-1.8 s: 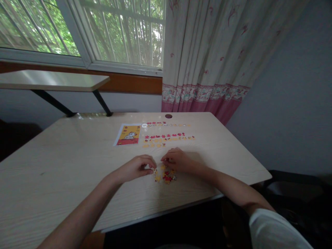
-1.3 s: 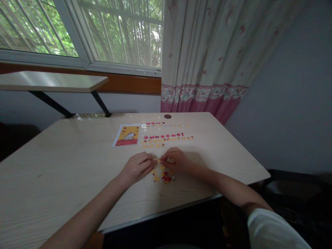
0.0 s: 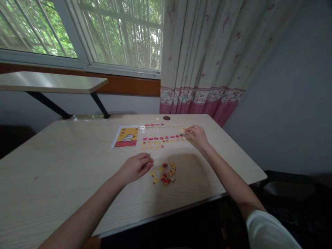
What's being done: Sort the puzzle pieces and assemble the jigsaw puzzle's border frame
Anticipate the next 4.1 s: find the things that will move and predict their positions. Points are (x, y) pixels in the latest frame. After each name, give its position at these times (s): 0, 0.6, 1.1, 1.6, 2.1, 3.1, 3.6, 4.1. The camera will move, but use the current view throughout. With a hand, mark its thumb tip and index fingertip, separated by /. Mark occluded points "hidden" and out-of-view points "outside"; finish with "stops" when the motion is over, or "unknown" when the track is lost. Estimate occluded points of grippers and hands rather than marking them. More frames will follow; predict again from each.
yellow puzzle piece: (182, 129) (157, 132) (147, 131) stops
right hand: (185, 132)/(185, 132) (159, 131)/(160, 130) (150, 130)/(151, 130) (163, 149)/(163, 149) (161, 164)/(160, 162) (163, 164)/(162, 163) (163, 166)/(163, 165) (162, 167)/(162, 166)

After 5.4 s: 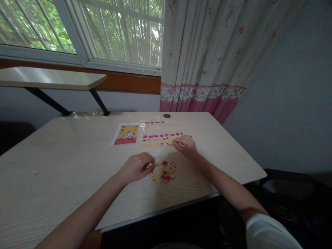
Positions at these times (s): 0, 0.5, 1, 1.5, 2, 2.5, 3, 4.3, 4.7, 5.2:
yellow puzzle piece: (170, 142) (159, 134) (153, 128) stops
red patterned puzzle piece: (164, 163) (164, 163) (164, 163) (165, 162) (164, 161) (165, 161) (165, 161) (156, 157) (162, 149) (173, 130)
left hand: (154, 165)/(152, 166) (153, 165)/(151, 166) (153, 163)/(149, 166) (152, 163)/(151, 165) (153, 164)/(151, 166) (153, 164)/(152, 167) (153, 164)/(152, 167) (154, 158)/(153, 162) (154, 160)/(155, 161) (155, 163)/(153, 166)
right hand: (173, 143)/(172, 143) (163, 134)/(162, 133) (158, 128)/(157, 127) (168, 163)/(164, 162) (168, 163)/(163, 164) (168, 164)/(165, 162) (169, 164)/(164, 162) (160, 158)/(160, 157) (166, 149)/(166, 149) (174, 130)/(174, 130)

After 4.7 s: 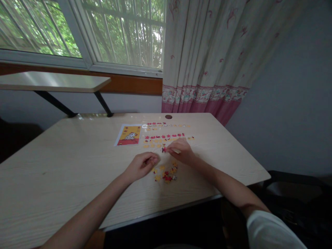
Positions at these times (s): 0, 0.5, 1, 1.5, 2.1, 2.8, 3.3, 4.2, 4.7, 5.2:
red patterned puzzle piece: (164, 150) (174, 131) (169, 124) stops
yellow puzzle piece: (155, 171) (155, 171) (155, 171) (155, 170) (159, 165) (166, 149) (177, 138) (161, 129) stops
left hand: (157, 161)/(157, 162) (157, 164)/(155, 167) (157, 164)/(154, 167) (153, 172)/(156, 169) (156, 167)/(155, 169) (158, 160)/(159, 156) (157, 164)/(159, 165) (157, 164)/(158, 165) (157, 164)/(158, 165) (161, 163)/(162, 164)
right hand: (168, 150)/(168, 150) (176, 131)/(176, 131) (172, 124)/(172, 124) (172, 134)/(171, 135) (164, 164)/(164, 163) (171, 149)/(171, 149) (180, 138)/(180, 138) (164, 127)/(165, 127) (165, 135)/(164, 135) (176, 165)/(175, 163)

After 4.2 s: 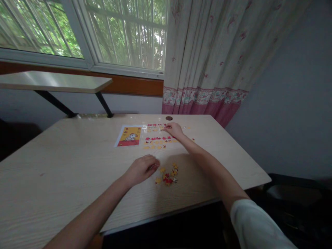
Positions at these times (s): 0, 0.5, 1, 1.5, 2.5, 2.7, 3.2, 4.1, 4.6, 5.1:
yellow puzzle piece: (175, 167) (175, 167) (176, 165) (172, 157) (178, 141) (178, 140) (171, 133) (168, 130) stops
yellow puzzle piece: (163, 169) (163, 169) (163, 169) (163, 169) (163, 169) (163, 169) (162, 168) (162, 168) (163, 156) (165, 157)
left hand: (157, 166)/(158, 167) (157, 166)/(158, 167) (161, 164)/(162, 166) (168, 160)/(169, 161) (162, 164)/(163, 164) (160, 165)/(162, 166) (161, 171)/(162, 168) (160, 170)/(162, 167) (163, 158)/(160, 157) (163, 158)/(162, 156)
right hand: (164, 128)/(165, 128) (166, 136)/(165, 136) (177, 167)/(175, 164) (172, 158)/(175, 156) (182, 141)/(181, 141) (182, 141)/(182, 140) (174, 132)/(174, 132) (174, 139)/(173, 139) (168, 158)/(167, 156) (169, 157)/(168, 157)

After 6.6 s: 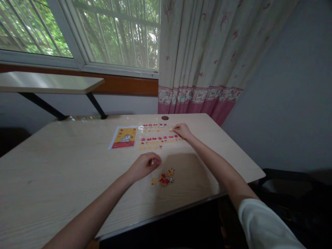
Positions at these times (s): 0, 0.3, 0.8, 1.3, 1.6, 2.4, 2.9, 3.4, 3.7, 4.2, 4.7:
yellow puzzle piece: (168, 174) (168, 174) (168, 172) (166, 168) (165, 166) (162, 157) (176, 138) (178, 132) stops
yellow puzzle piece with red spot: (154, 182) (154, 182) (154, 182) (154, 182) (154, 182) (154, 182) (154, 182) (154, 182) (154, 182) (155, 177) (156, 173)
left hand: (159, 163)/(161, 165) (160, 162)/(160, 165) (159, 162)/(160, 165) (160, 163)/(161, 166) (161, 166)/(163, 166) (160, 158)/(159, 162) (161, 161)/(161, 163) (161, 161)/(161, 165) (161, 161)/(161, 164) (156, 184)/(152, 179) (158, 174)/(158, 173)
right hand: (173, 130)/(173, 130) (172, 130)/(172, 129) (173, 175)/(168, 171) (169, 170)/(166, 167) (167, 168)/(165, 166) (166, 157)/(166, 157) (180, 138)/(179, 137) (180, 133)/(180, 133) (178, 131)/(178, 131) (169, 172)/(164, 164) (168, 172)/(165, 170)

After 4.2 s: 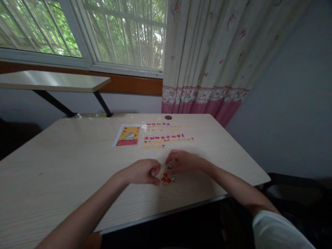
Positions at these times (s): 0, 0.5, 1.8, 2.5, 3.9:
red puzzle piece: (165, 175) (166, 171) (176, 153) hidden (167, 159)
yellow, black and white puzzle piece: (170, 166) (170, 166) (170, 166) (172, 162) (178, 166)
left hand: (158, 183)/(154, 177) (160, 173)/(160, 171) (165, 160)/(165, 159) (166, 166)/(168, 163) (165, 162)/(167, 162)
right hand: (171, 171)/(167, 163) (170, 171)/(167, 170) (175, 154)/(174, 153) (175, 165)/(172, 163) (169, 160)/(168, 157)

